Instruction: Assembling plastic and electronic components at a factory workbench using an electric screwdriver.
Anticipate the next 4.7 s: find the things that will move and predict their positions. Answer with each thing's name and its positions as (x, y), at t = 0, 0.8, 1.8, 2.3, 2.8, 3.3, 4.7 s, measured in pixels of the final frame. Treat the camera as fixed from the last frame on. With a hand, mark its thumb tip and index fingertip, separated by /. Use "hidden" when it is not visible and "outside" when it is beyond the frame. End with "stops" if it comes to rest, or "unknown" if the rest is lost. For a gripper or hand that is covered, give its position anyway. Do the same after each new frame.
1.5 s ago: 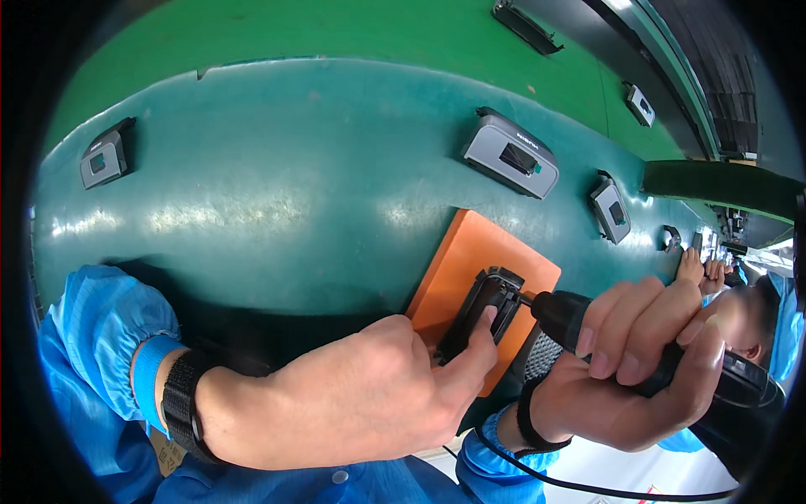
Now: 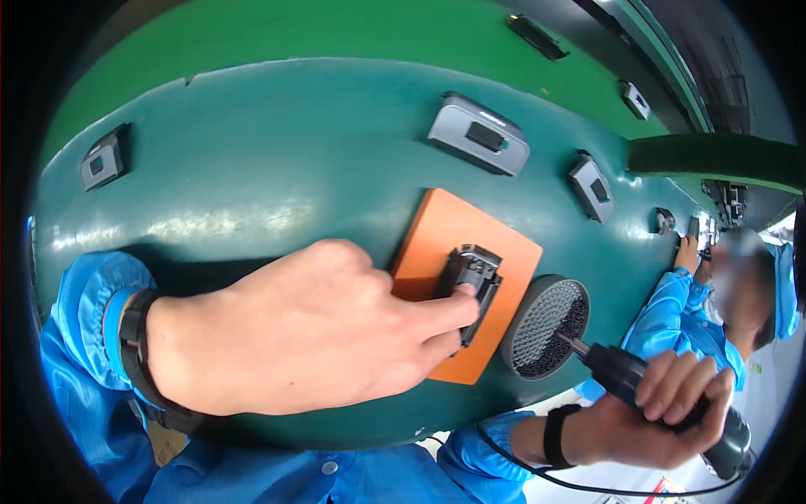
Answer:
black electric screwdriver: (661, 397) (571, 432) (552, 443) (648, 419) (639, 395) (640, 395) (543, 448)
black and grey plastic housing: (469, 292) (465, 285) (466, 283) (468, 290) (468, 291) (465, 293) (464, 276)
left hand: (370, 359)/(416, 311) (375, 348)/(377, 335) (379, 345)/(385, 331) (369, 356)/(424, 315) (364, 359)/(425, 311) (367, 359)/(421, 310) (406, 341)/(405, 316)
right hand: (728, 392)/(706, 396) (677, 445)/(636, 443) (647, 461)/(613, 446) (705, 423)/(687, 415) (692, 385)/(667, 386) (691, 383)/(666, 387) (649, 462)/(595, 434)

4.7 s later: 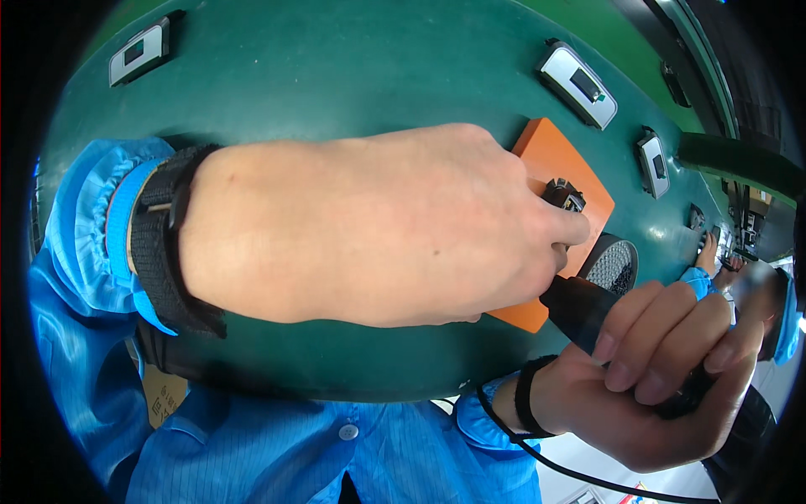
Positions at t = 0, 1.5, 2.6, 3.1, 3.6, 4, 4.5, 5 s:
black electric screwdriver: (661, 372) (690, 353) (737, 289) (727, 260) (736, 257) (737, 268) (699, 418) (696, 429)
black and grey plastic housing: (563, 208) (508, 236) (542, 238) (544, 242) (542, 240) (540, 242) (543, 256) outside
left hand: (490, 272)/(494, 244) (442, 286)/(486, 254) (481, 282)/(504, 256) (484, 285)/(497, 261) (481, 281)/(498, 254) (478, 290)/(503, 260) (598, 313)/(605, 288) unknown
right hand: (746, 374)/(714, 344) (733, 346)/(712, 348) unknown

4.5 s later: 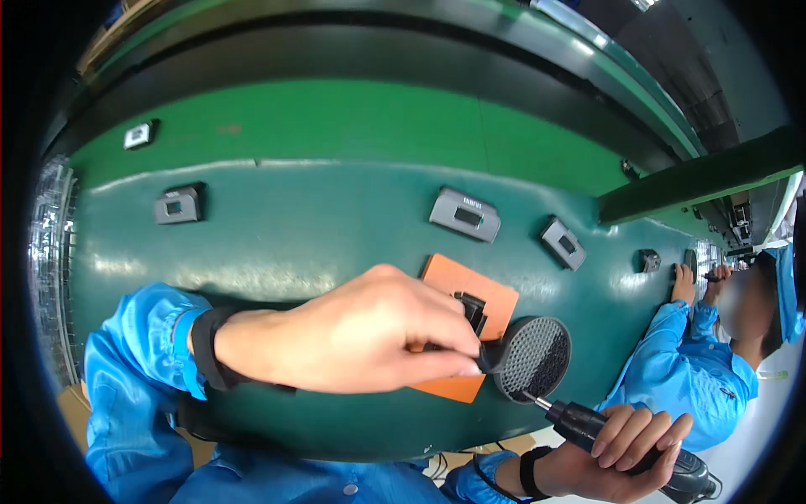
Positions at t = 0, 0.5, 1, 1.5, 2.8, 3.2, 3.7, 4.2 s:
black electric screwdriver: (630, 447) (619, 458) (566, 483) outside (612, 476) (607, 495) (633, 423) (617, 364)
black and grey plastic housing: (469, 350) (410, 101) (433, 72) stops
black and grey plastic housing: (179, 205) (179, 205) (179, 205) (179, 205) (237, 300) (457, 341) (446, 328) (439, 329)
left hand: (459, 383)/(461, 368) (401, 128)/(410, 90) (457, 453)/(476, 430) (550, 389)/(577, 383) (243, 318)/(243, 296) (409, 359)/(405, 352) (400, 367)/(414, 344) (378, 378)/(409, 336)
right hand: (675, 446)/(660, 447) (667, 448)/(645, 453) (655, 487)/(627, 491) outside (626, 441)/(604, 461) (630, 480)/(618, 478) (678, 421)/(656, 421) (666, 347)/(643, 347)

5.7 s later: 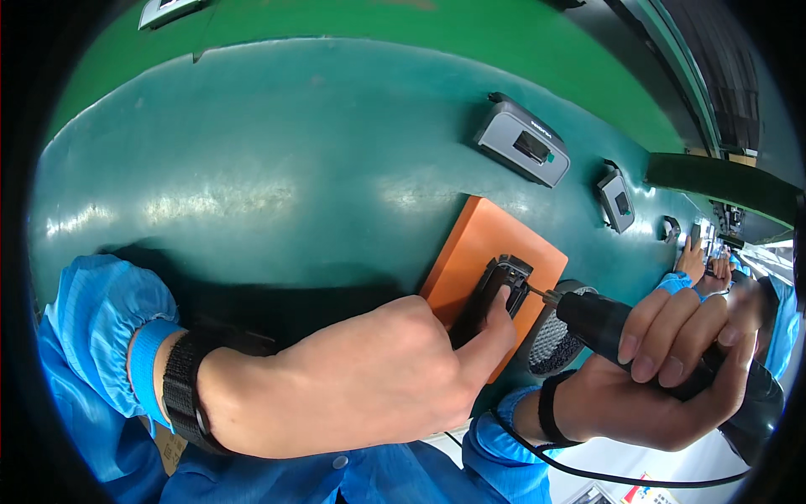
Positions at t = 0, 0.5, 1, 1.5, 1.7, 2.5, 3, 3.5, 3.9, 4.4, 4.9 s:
black electric screwdriver: (667, 357) (662, 338) (657, 357) (669, 387) (661, 405) (648, 388) (646, 428) (603, 428) (600, 423) (603, 439) (602, 442)
black and grey plastic housing: (494, 300) (495, 300) (496, 299) (496, 297) (490, 296) (485, 302) (499, 294) stops
left hand: (427, 353)/(429, 327) (432, 350)/(426, 329) (428, 350)/(431, 325) (430, 349)/(433, 327) (426, 344)/(428, 326) (398, 363)/(440, 324) (413, 343)/(434, 324) (435, 344)/(444, 319) (440, 342)/(450, 314) (439, 354)/(426, 332) (434, 353)/(422, 332)
right hand: (746, 353)/(725, 324) (746, 319)/(716, 326) (739, 340)/(703, 328) (734, 403)/(716, 392) (713, 420)/(700, 413) (697, 384)/(676, 381) (700, 436)/(686, 437) (677, 450)/(662, 442) (681, 434)/(656, 430) (681, 459)/(652, 462) (684, 462)/(648, 468)

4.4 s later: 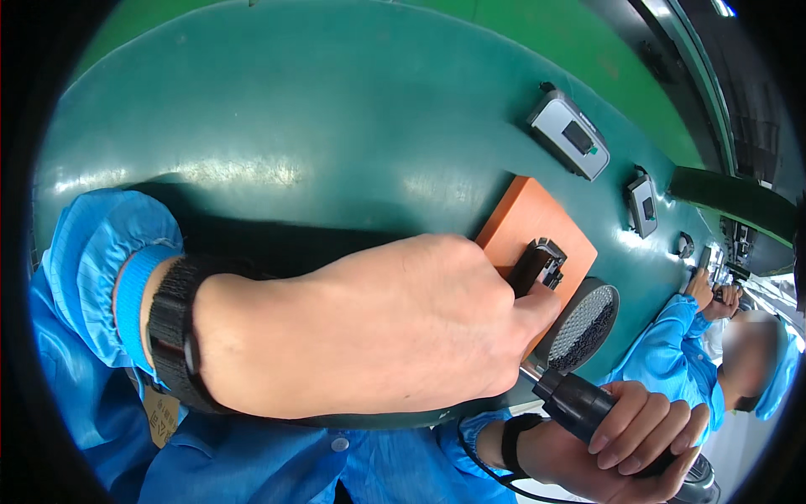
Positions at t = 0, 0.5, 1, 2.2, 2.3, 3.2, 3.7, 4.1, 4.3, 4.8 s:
black electric screwdriver: (623, 435) (619, 440) (618, 443) (595, 440) (595, 442) (644, 418) (643, 414) (673, 406) (689, 410) (688, 350)
black and grey plastic housing: (536, 271) (535, 271) (531, 272) (530, 269) (531, 270) (510, 279) (514, 279) (527, 274) stops
left hand: (461, 331)/(449, 307) (456, 330)/(445, 307) (449, 328)/(436, 304) (445, 322)/(432, 306) (446, 321)/(433, 306) (395, 338)/(469, 291) (400, 342)/(473, 294) (440, 319)/(475, 291) (450, 317)/(476, 297) (453, 326)/(466, 299)
right hand: (700, 457)/(672, 459) (700, 462)/(665, 468) (698, 470)/(655, 480) (681, 465)/(663, 451) (681, 465)/(662, 451) (691, 426)/(674, 417) (687, 421)/(667, 416) (722, 404)/(702, 404) (742, 414)/(727, 408) (756, 359)/(739, 345)

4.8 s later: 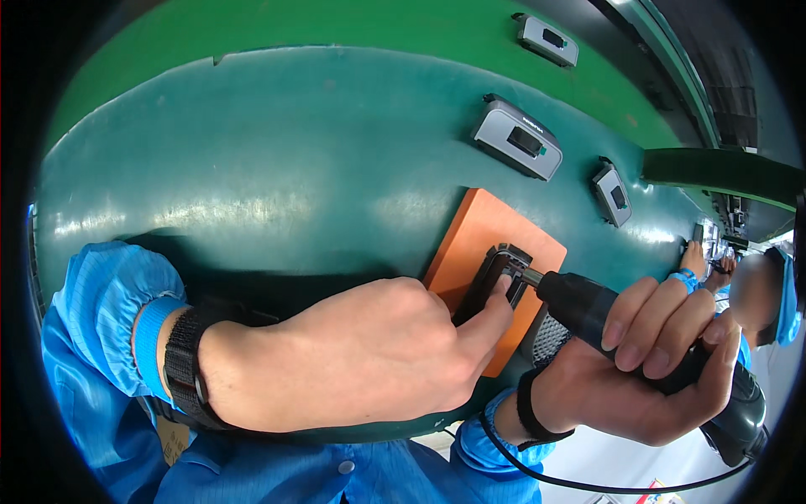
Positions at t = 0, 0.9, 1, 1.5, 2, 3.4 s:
black electric screwdriver: (655, 346) (637, 363) (637, 364) (657, 407) (647, 389) (586, 410)
left hand: (431, 342)/(441, 316) (419, 346)/(440, 316) (419, 343)/(440, 313) (397, 351)/(441, 314) (389, 351)/(441, 312) (414, 332)/(416, 328)
right hand: (735, 349)/(711, 337) (717, 357)/(675, 353) (713, 354)/(669, 353) (709, 406)/(689, 405) (700, 383)/(677, 382) (663, 428)/(644, 423)

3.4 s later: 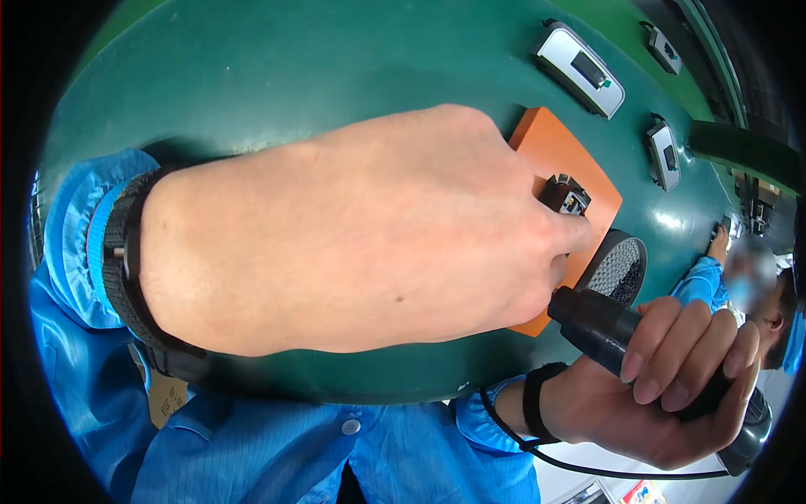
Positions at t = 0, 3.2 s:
left hand: (465, 258)/(468, 253) (593, 273)/(585, 264)
right hand: (748, 383)/(728, 379) (712, 411)/(700, 408)

